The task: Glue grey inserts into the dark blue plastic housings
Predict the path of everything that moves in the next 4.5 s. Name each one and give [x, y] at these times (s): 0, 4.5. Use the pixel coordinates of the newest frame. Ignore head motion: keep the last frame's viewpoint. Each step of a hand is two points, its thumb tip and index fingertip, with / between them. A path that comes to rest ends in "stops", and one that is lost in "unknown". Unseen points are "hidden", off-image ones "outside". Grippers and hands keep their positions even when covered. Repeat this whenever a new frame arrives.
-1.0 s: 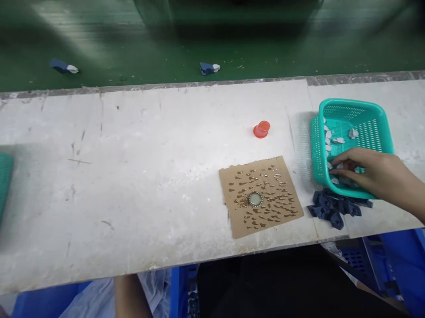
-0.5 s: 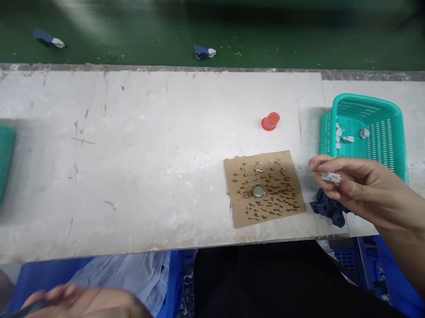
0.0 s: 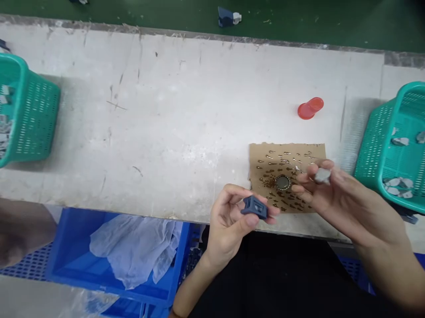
grey plastic insert: [322, 176] outside
dark blue plastic housing: [255, 208] outside
left hand: [261, 216]/[253, 201] [145, 225]/[147, 207]
right hand: [321, 174]/[306, 177] [374, 182]/[350, 180]

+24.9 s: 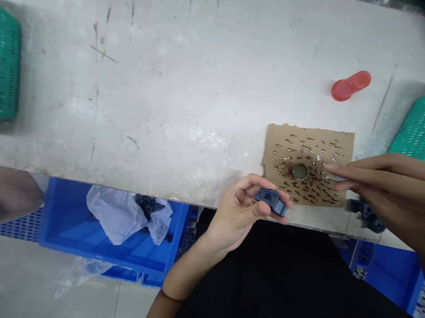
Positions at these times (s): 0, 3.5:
dark blue plastic housing: [270, 201] outside
right hand: [339, 190]/[332, 176] outside

